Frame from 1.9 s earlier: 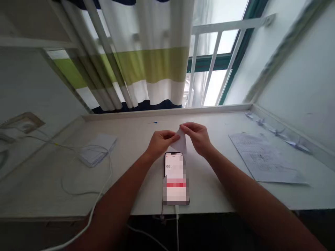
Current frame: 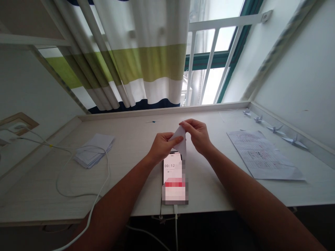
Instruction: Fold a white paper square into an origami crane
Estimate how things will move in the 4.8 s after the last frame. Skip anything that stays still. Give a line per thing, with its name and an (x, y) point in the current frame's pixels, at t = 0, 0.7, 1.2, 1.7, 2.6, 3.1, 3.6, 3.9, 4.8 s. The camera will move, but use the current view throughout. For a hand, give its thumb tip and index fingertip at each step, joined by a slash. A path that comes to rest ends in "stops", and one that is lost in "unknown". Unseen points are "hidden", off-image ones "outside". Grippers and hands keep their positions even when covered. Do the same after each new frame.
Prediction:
white paper folded into a triangle: (180, 141) (181, 142) (177, 137) (177, 137) (177, 137) (176, 136) (173, 138) (172, 137) (152, 120)
left hand: (183, 137)/(183, 139) (181, 134)/(185, 140) (177, 131)/(179, 138) (178, 131)/(180, 136) (177, 131)/(178, 133) (176, 130)/(176, 133) (174, 129)/(173, 132) (172, 128)/(171, 131) (150, 116)/(149, 119)
right hand: (181, 122)/(180, 126) (181, 122)/(180, 126) (178, 125)/(178, 131) (177, 126)/(177, 130) (178, 126)/(179, 130) (177, 125)/(177, 132) (175, 128)/(176, 136) (173, 130)/(175, 138) (173, 131)/(176, 140)

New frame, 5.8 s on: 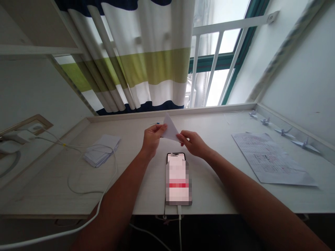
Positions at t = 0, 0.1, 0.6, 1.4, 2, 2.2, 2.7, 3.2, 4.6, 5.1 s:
white paper folded into a triangle: (170, 131) (171, 130) (177, 134) (182, 133) (183, 134) (183, 134) (185, 135) (181, 133) (180, 136) (177, 141)
left hand: (168, 124)/(167, 127) (170, 125)/(169, 129) (177, 131)/(176, 134) (177, 131)/(175, 130) (178, 130)/(177, 133) (178, 130)/(177, 134) (180, 132)/(179, 137) (177, 130)/(176, 132) stops
right hand: (176, 134)/(180, 142) (177, 134)/(178, 138) (179, 132)/(180, 138) (186, 125)/(184, 129) (185, 124)/(185, 129) (186, 124)/(184, 129) (186, 124)/(184, 127) (183, 127)/(181, 131) (180, 132)/(179, 136) (175, 136)/(177, 141)

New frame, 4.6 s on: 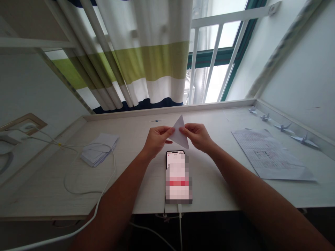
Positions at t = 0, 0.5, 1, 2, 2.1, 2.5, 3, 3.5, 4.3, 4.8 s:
white paper folded into a triangle: (180, 134) (176, 139) (172, 135) (176, 125) (176, 124) (176, 125) (172, 120) (172, 120) (174, 135) (169, 132)
left hand: (177, 128)/(176, 130) (177, 129)/(177, 131) (171, 124)/(171, 128) (172, 122)/(173, 128) (175, 126)/(173, 129) (173, 125)/(173, 128) (170, 123)/(167, 124) (172, 128)/(171, 120) (175, 131)/(175, 132) (167, 124)/(167, 125)
right hand: (179, 129)/(178, 133) (175, 133)/(176, 139) (175, 133)/(178, 141) (183, 123)/(188, 136) (184, 123)/(189, 136) (187, 120)/(188, 129) (180, 130)/(178, 121) (181, 127)/(178, 121) (178, 132)/(177, 131) (184, 125)/(183, 126)

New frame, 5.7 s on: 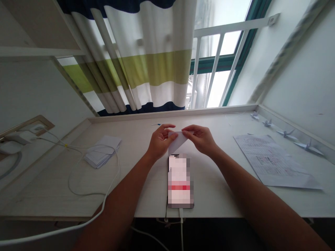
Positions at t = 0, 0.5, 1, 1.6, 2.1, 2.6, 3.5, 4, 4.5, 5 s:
white paper folded into a triangle: (177, 141) (178, 139) (178, 132) (176, 134) (177, 135) (177, 136) (176, 140) (177, 141) (184, 138) (186, 138)
left hand: (179, 134)/(175, 128) (177, 134)/(179, 131) (175, 133)/(175, 127) (175, 133)/(175, 130) (179, 136)/(181, 132) (178, 136)/(178, 136) (178, 136)/(177, 134) (178, 135)/(177, 135) (180, 136)/(180, 136) (182, 139)/(180, 137)
right hand: (182, 133)/(182, 131) (184, 131)/(182, 129) (183, 132)/(181, 128) (183, 132)/(182, 129) (181, 134)/(179, 133) (181, 135)/(180, 135) (182, 135)/(182, 135) (183, 132)/(182, 134) (188, 127)/(189, 130) (187, 128)/(186, 129)

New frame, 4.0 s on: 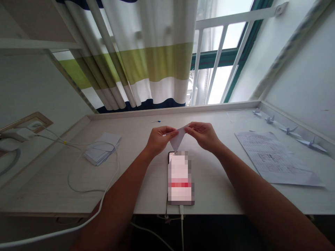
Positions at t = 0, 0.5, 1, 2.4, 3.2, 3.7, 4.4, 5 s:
white paper folded into a triangle: (177, 138) (184, 135) (187, 135) (182, 143) (182, 143) (181, 143) (185, 142) (186, 144)
left hand: (179, 132)/(177, 132) (181, 133)/(180, 133) (183, 136)/(180, 134) (181, 131)/(184, 126) (181, 130)/(181, 127) (184, 132)/(178, 131) (184, 133)/(185, 133) (185, 134)/(186, 135)
right hand: (183, 129)/(183, 131) (189, 123)/(189, 126) (187, 125)/(187, 125) (180, 129)/(181, 129) (180, 129)/(180, 125) (180, 131)/(179, 127) (182, 129)/(183, 128) (182, 131)/(185, 133)

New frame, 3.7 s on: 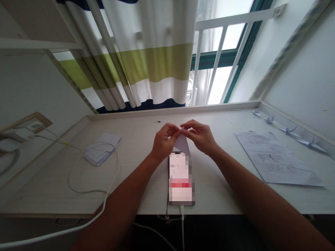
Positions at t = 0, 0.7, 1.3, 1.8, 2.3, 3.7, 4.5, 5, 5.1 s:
white paper folded into a triangle: (182, 144) (185, 142) (187, 144) (187, 145) (188, 145) (188, 135) (189, 132) stops
left hand: (184, 132)/(178, 131) (184, 134)/(185, 134) (186, 134)/(186, 136) (185, 135)/(185, 136) (186, 136)/(187, 137) (184, 134)/(182, 133) (183, 137)/(184, 137) (185, 138)/(185, 142) (186, 138)/(186, 142)
right hand: (180, 131)/(179, 128) (183, 129)/(183, 128) (182, 131)/(186, 134) (184, 128)/(184, 130) (185, 127)/(186, 130) (194, 120)/(192, 121) (186, 139)/(188, 137) (189, 138)/(196, 137) (189, 136)/(196, 136)

